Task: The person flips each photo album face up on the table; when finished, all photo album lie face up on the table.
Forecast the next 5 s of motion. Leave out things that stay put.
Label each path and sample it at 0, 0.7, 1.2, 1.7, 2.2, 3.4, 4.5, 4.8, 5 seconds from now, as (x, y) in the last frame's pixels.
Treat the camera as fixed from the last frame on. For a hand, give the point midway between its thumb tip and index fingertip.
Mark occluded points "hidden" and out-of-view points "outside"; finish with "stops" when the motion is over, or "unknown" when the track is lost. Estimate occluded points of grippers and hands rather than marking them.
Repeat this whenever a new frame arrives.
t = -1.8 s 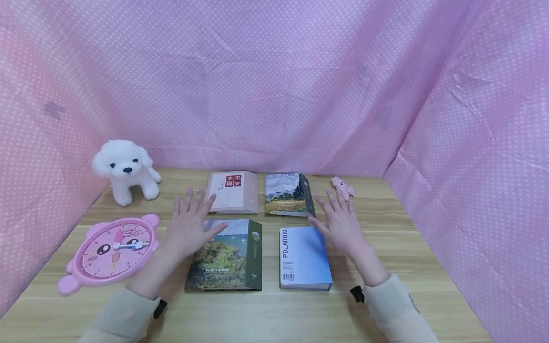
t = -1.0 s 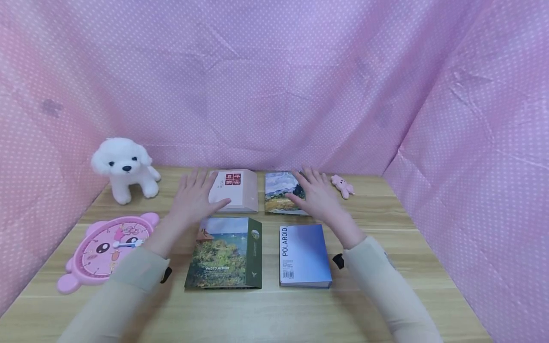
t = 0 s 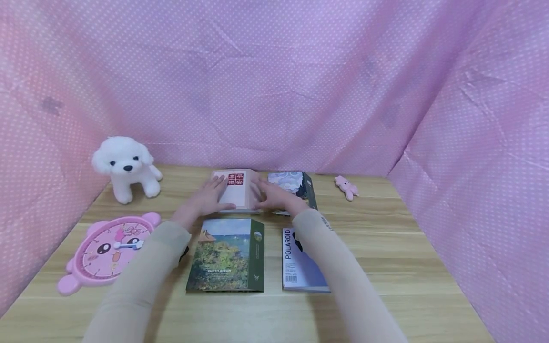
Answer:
pale pink photo album with red characters: (236, 191) (235, 191) (237, 189) (238, 185) (242, 181) (239, 178) (236, 182) stops
left hand: (228, 192) (225, 198) (224, 197) (227, 194) (231, 185) (227, 171) (217, 177) (215, 181) (215, 182)
right hand: (248, 193) (247, 199) (247, 193) (247, 186) (246, 180) (241, 185) (242, 197) stops

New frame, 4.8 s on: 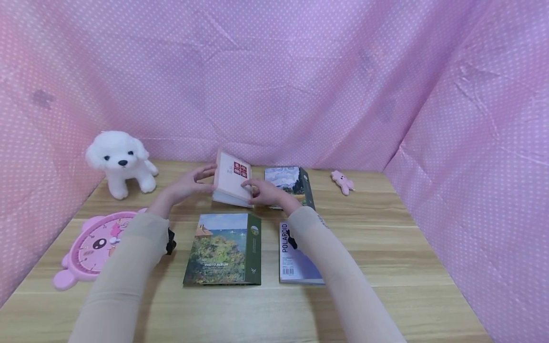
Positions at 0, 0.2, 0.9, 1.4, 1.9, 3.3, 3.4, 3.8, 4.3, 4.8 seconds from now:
left hand: (211, 176) (211, 178) (209, 186) (205, 184) (221, 174) (270, 194) (270, 195) (269, 199) stops
right hand: (240, 194) (241, 195) (241, 199) (243, 195) (263, 183) (303, 195) (304, 196) (303, 197) (302, 194) (303, 190)

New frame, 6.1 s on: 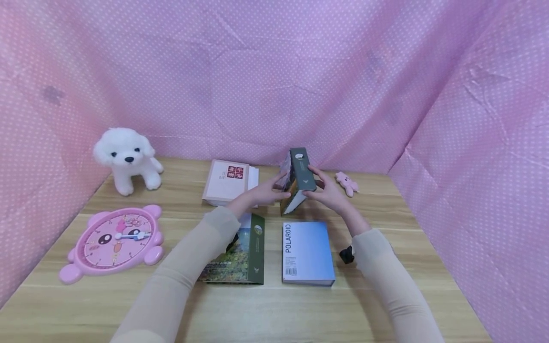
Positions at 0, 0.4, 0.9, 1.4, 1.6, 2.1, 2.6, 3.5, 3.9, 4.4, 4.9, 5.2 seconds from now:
photo album with wheat field painting: (297, 179) (296, 178) (292, 177) (289, 177) (284, 178) (281, 178) (287, 178) (297, 180) (296, 182) (293, 186) stops
left hand: (286, 182) (288, 173) (284, 169) (282, 169) (280, 167) (279, 167) (283, 168) (286, 176) (283, 181) (279, 187) (277, 192) (275, 190)
right hand: (305, 179) (302, 178) (297, 180) (291, 185) (288, 186) (285, 191) (290, 190) (301, 194) (301, 196) (300, 200) (303, 202) (303, 197)

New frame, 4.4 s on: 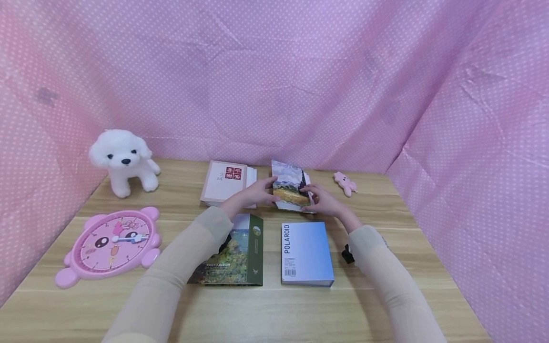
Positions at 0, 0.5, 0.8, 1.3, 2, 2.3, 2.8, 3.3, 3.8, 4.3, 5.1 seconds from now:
green photo album with coastal painting: (226, 250) (226, 250) (226, 250) (226, 250) (226, 250) (226, 250) (226, 250) (228, 248) (235, 245) (245, 242) (249, 238)
left hand: (277, 188) (275, 193) (273, 190) (257, 194) (241, 216) (239, 221) (237, 225) (238, 223) (237, 216) (238, 209) (239, 206)
right hand: (299, 200) (302, 203) (302, 198) (290, 202) (261, 241) (249, 261) (246, 266) (246, 262) (249, 255) (252, 249) (249, 248)

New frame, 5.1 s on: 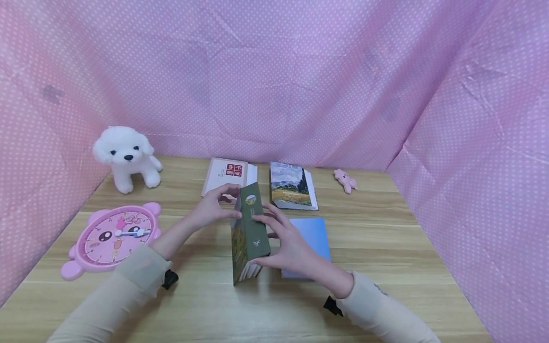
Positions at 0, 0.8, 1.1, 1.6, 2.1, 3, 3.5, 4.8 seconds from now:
green photo album with coastal painting: (249, 233) (235, 233) (230, 235) (229, 237) (226, 237) (225, 240) (223, 241) (220, 243)
left hand: (239, 202) (232, 202) (227, 202) (221, 205) (216, 206) (204, 212) (203, 216) (213, 211)
right hand: (248, 242) (239, 239) (234, 245) (233, 254) (231, 256) (235, 260) (233, 258) (275, 238)

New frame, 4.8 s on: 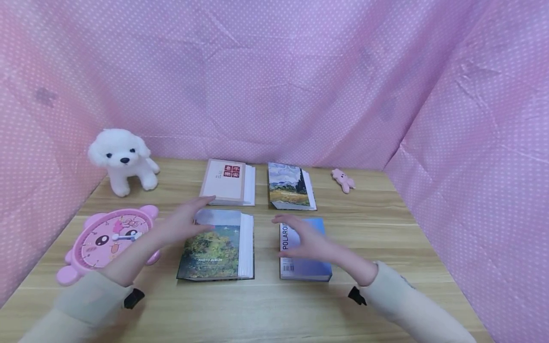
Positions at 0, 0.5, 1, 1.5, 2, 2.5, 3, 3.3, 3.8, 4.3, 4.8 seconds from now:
blue Polaroid photo album: (305, 249) (305, 249) (305, 249) (304, 250) (304, 249) (302, 245) (301, 240) (301, 237) (303, 231) (303, 229) (298, 229)
left hand: (211, 213) (255, 221) (275, 230) (282, 237) (284, 239) (284, 237) (288, 231) (289, 222) (291, 209) (292, 206) (287, 209)
right hand: (273, 239) (303, 240) (319, 252) (324, 253) (324, 253) (321, 247) (315, 241) (311, 237) (307, 235) (303, 238) (301, 240)

